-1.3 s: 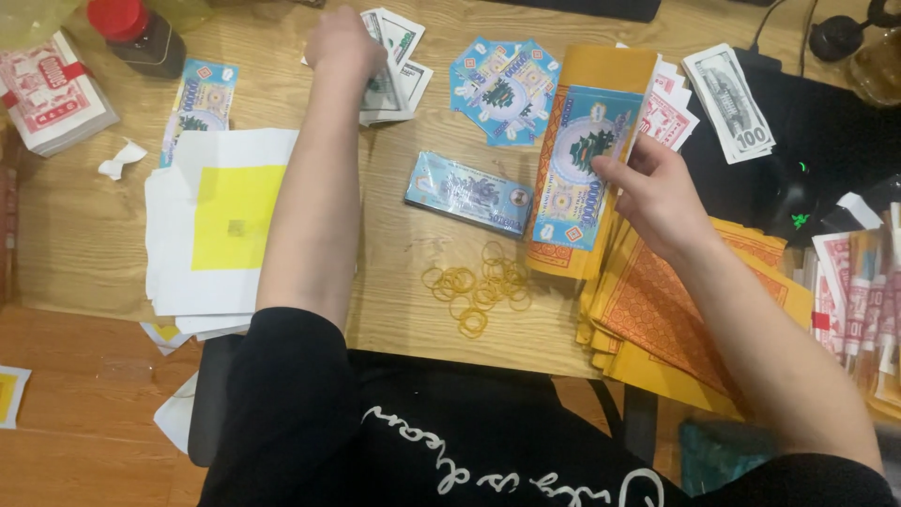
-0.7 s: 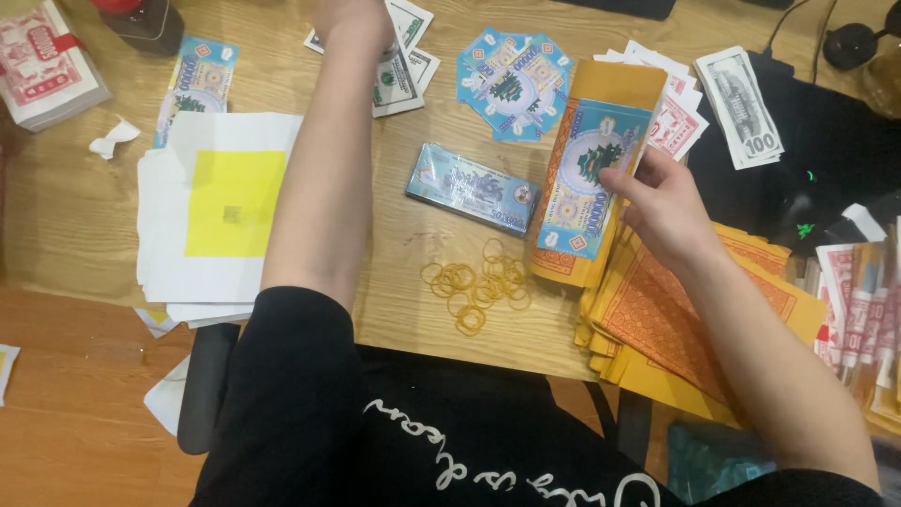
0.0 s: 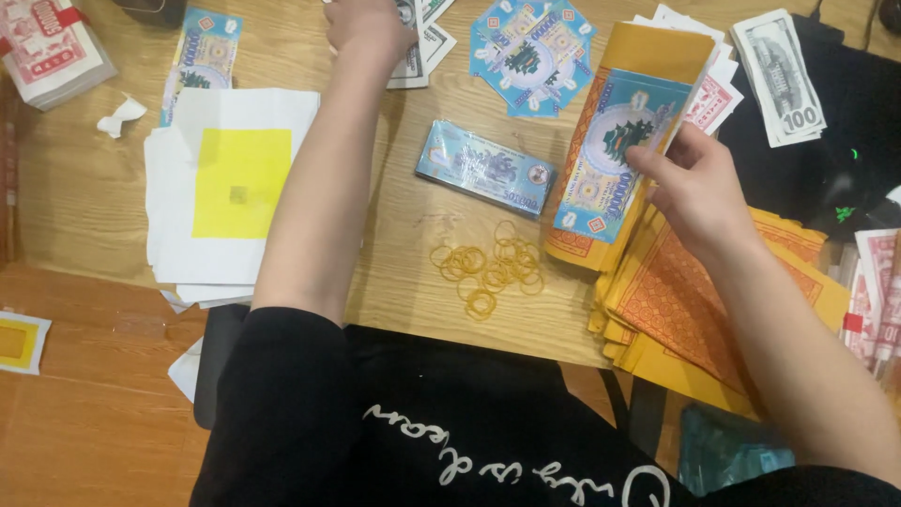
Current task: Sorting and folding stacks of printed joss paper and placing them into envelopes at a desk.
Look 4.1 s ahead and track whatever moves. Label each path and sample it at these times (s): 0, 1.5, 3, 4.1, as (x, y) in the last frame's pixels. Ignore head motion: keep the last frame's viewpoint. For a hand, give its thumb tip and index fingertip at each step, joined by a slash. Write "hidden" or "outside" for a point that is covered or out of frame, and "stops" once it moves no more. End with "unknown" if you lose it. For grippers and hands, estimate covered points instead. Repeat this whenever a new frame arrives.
folded orange joss paper bundle with blue note: (625, 148) (662, 133) (505, 178) (519, 227)
red and white joss notes: (710, 101) (710, 101) (604, 112) (540, 259)
left hand: (411, 31)/(380, 6) (634, 109)/(639, 73) (489, 175)/(492, 155) (523, 234)/(504, 194)
right hand: (630, 152)/(628, 132) (671, 138)/(658, 103) (652, 166)/(633, 117) (527, 317)/(567, 203)

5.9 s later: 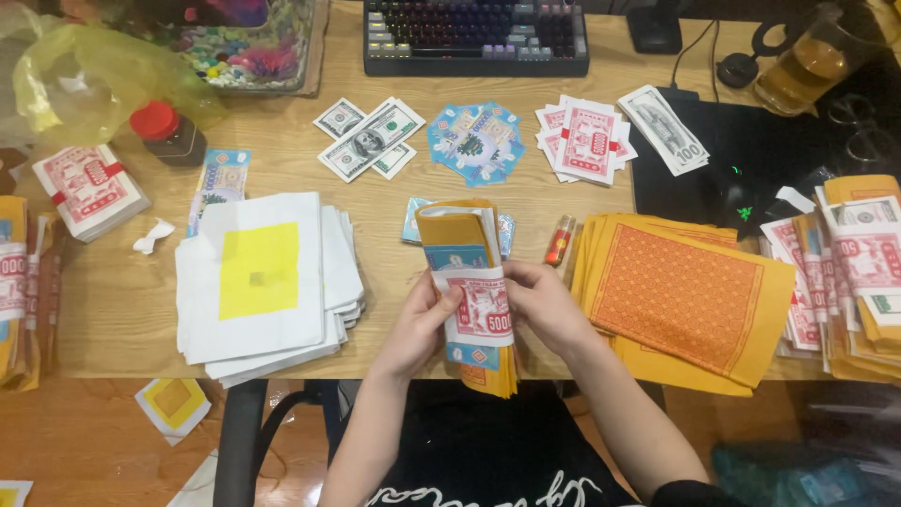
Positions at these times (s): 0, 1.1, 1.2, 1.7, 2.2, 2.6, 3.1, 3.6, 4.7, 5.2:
folded orange joss paper bundle with blue note: (470, 299) (478, 287) (476, 286) (482, 311) (433, 272) (454, 232) (480, 220) (470, 178) (553, 173) (429, 237)
red and white joss notes: (476, 306) (483, 287) (483, 286) (487, 317) (446, 278) (469, 246) (493, 243) (499, 201) (546, 192) (424, 258)
yellow rubber band: hidden hidden hidden hidden hidden (571, 182) (535, 207) hidden hidden hidden
left hand: (457, 286)/(463, 262) (460, 273)/(465, 255) (460, 274)/(465, 254) (466, 295)/(470, 277) (421, 268)/(422, 249) (441, 235)/(433, 210) (473, 236)/(458, 203) (511, 212)/(487, 215) (492, 206)/(472, 142) (385, 258)/(386, 213)
right hand: (486, 281)/(477, 275) (506, 276)/(499, 270) (506, 276)/(499, 271) (532, 295)/(523, 305) (635, 200)/(611, 123) (550, 194)/(530, 143) (508, 244)/(514, 173) (511, 206)/(510, 210) (556, 165)/(563, 150) (584, 175)/(580, 174)

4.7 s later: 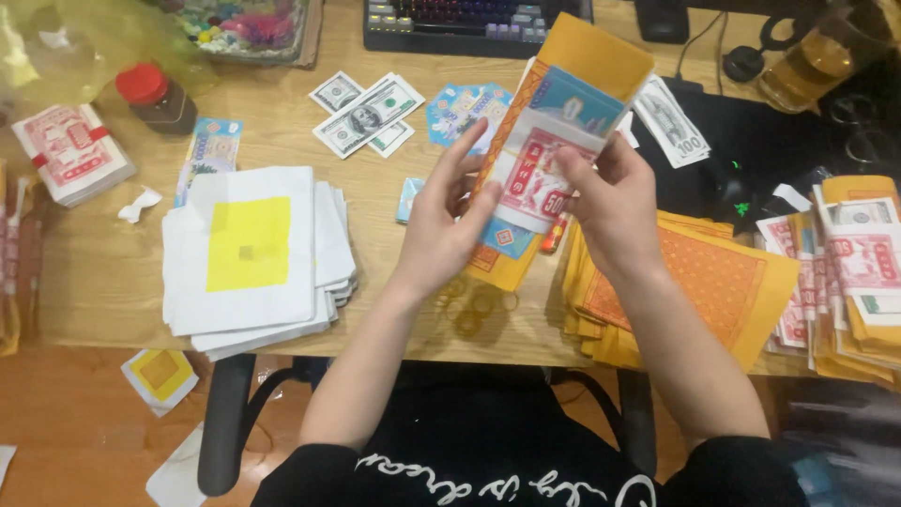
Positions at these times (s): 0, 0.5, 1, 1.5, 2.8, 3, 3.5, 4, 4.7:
folded orange joss paper bundle with blue note: (552, 155) (451, 203) (116, 262) (88, 262) (87, 286) stops
red and white joss notes: (543, 175) (439, 228) (116, 262) (86, 260) (90, 277) stops
white joss sheets with yellow square: (248, 245) (248, 245) (248, 245) (248, 245) (253, 238) (250, 234) (243, 230) (295, 218) (562, 253)
orange patterned joss sheets: (690, 296) (690, 296) (690, 296) (690, 296) (690, 296) (690, 296) (668, 271) (764, 228) (585, 145)
left hand: (488, 187)/(469, 119) (376, 236)/(378, 189) (59, 285)/(40, 263) (124, 280)/(99, 262) (275, 238)/(274, 225) (286, 242)/(275, 228) (272, 230)/(264, 216) (286, 225)/(294, 192) (513, 234)/(495, 168)
right hand: (554, 147)/(562, 131) (583, 160)/(578, 159) (635, 173)/(622, 155) (617, 192)/(604, 193) (596, 246)/(583, 229) (657, 310)/(645, 284) (666, 334)/(648, 282) (793, 224)/(812, 189) (622, 237)/(633, 198)

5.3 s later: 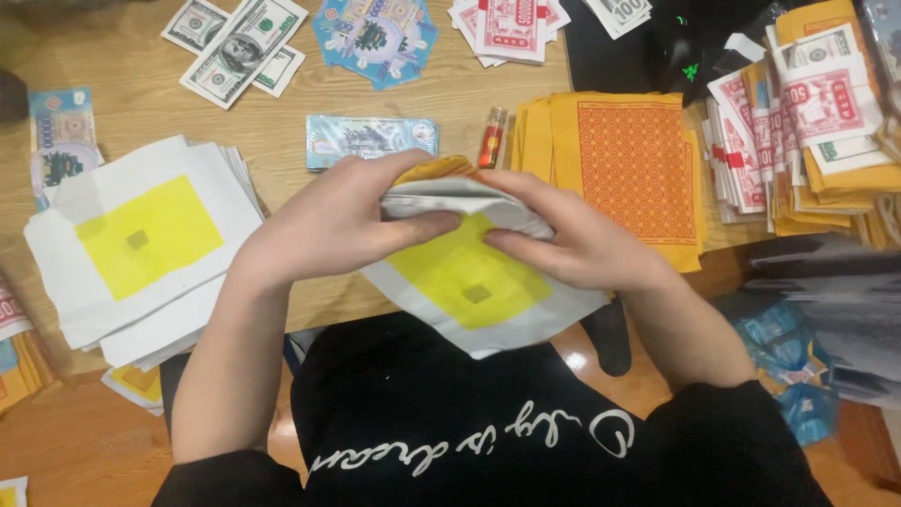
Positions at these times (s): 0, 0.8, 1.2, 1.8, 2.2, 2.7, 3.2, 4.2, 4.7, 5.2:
white joss sheets with yellow square: (467, 268) (437, 229) (482, 273) (256, 164) (252, 177) (232, 184) hidden hidden hidden hidden
orange patterned joss sheets: (443, 169) (414, 185) (449, 234) (176, 169) (155, 175) (123, 177) (104, 159) (191, 152) (214, 147) (270, 108)
imitation hundred-dollar notes: (244, 48) (244, 48) (244, 48) (244, 48) (232, 50) (214, 47) (170, 128) (225, 164) (237, 159) (299, 136)
blue imitation banknotes: (374, 34) (374, 34) (374, 34) (374, 34) (374, 34) (374, 34) (374, 34) (373, 28) (357, 26) (363, 138)
left hand: (454, 219)/(450, 187) (316, 205)/(319, 206) (422, 228)/(453, 215) (196, 203)/(185, 208) (166, 200)/(164, 174) (143, 200)/(144, 177) (142, 174)/(106, 154) (222, 181)/(196, 151) (233, 174)/(216, 140) (294, 150)/(275, 108)
right hand: (492, 241)/(472, 174) (496, 133)/(475, 121) (485, 163)/(453, 169) (336, 67)/(339, 71) (252, 58)/(212, 33) (212, 38)/(218, 26) (174, 89)/(211, 119) (416, 33)/(362, 13) (365, 1)/outside (323, 84)/(322, 114)

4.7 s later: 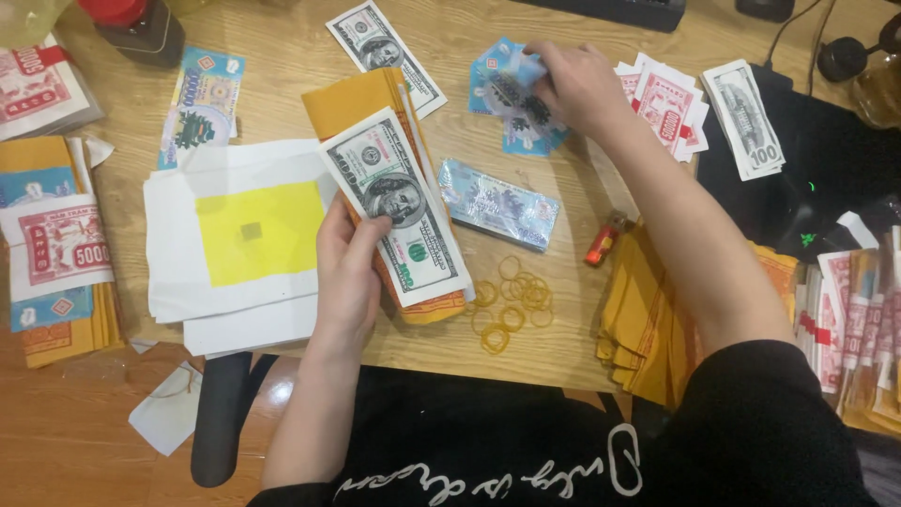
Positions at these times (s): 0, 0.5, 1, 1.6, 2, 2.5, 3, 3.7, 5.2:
orange patterned joss sheets: (386, 194) (465, 186) (453, 201) (463, 214) (531, 239) (521, 241) (534, 244) (421, 205) (528, 285)
imitation hundred-dollar notes: (394, 206) (480, 220) (467, 229) (471, 231) (542, 255) (545, 272) (555, 295) (446, 246) (546, 309)
blue imitation banknotes: (518, 93) (532, 235) hidden hidden hidden hidden hidden hidden hidden
red and white joss notes with red band: (662, 107) (662, 107) (655, 113) (692, 79) (562, 253) (562, 255) (535, 278) (455, 236) (516, 286)
left hand: (386, 219)/(379, 180) (462, 224)/(459, 179) (454, 236)/(449, 196) (454, 236)/(455, 192) (508, 228)/(520, 202) (515, 239)/(517, 202) (528, 274)/(525, 222) (421, 243)/(416, 197) (517, 272)/(524, 234)
right hand: (536, 75)/(531, 53) (517, 177)/(500, 199) (657, 98)/(664, 110) (702, 102)/(686, 118) (580, 286)/(545, 271) (592, 313)/(543, 281) (600, 278)/(599, 228) (561, 284)/(545, 260) (565, 280)/(553, 264)

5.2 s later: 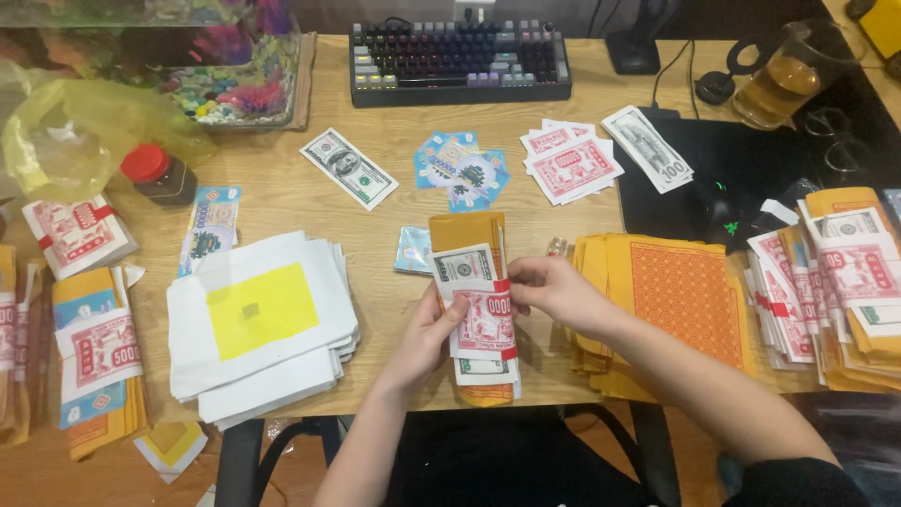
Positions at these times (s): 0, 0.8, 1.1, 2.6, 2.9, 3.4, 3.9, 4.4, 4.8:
orange patterned joss sheets: (476, 307) (488, 321) (475, 318) (437, 291) (456, 281) (454, 240) (445, 237) (533, 255) (497, 218)
imitation hundred-dollar notes: (476, 313) (483, 330) (474, 323) (434, 300) (461, 294) (465, 256) (475, 249) (486, 241) (495, 235)
red and white joss notes with red band: (483, 320) (490, 338) (481, 330) (448, 304) (474, 302) (496, 263) (494, 262) (479, 277) (496, 252)
yellow rubber band: hidden hidden hidden (521, 303) (522, 252) hidden hidden hidden hidden
left hand: (461, 296)/(465, 266) (475, 309)/(483, 279) (460, 304)/(468, 277) (419, 285)/(429, 267) (448, 285)/(442, 257) (483, 280)/(464, 265) (477, 265)/(487, 282) (344, 302)/(371, 295) (456, 262)/(432, 196)
right hand: (505, 296)/(492, 285) (501, 302)/(497, 307) (499, 287)/(497, 286) (528, 309)/(486, 275) (503, 277)/(495, 234) (493, 259)/(496, 249) (491, 258)/(492, 252) (526, 275)/(528, 255) (502, 214)/(508, 207)

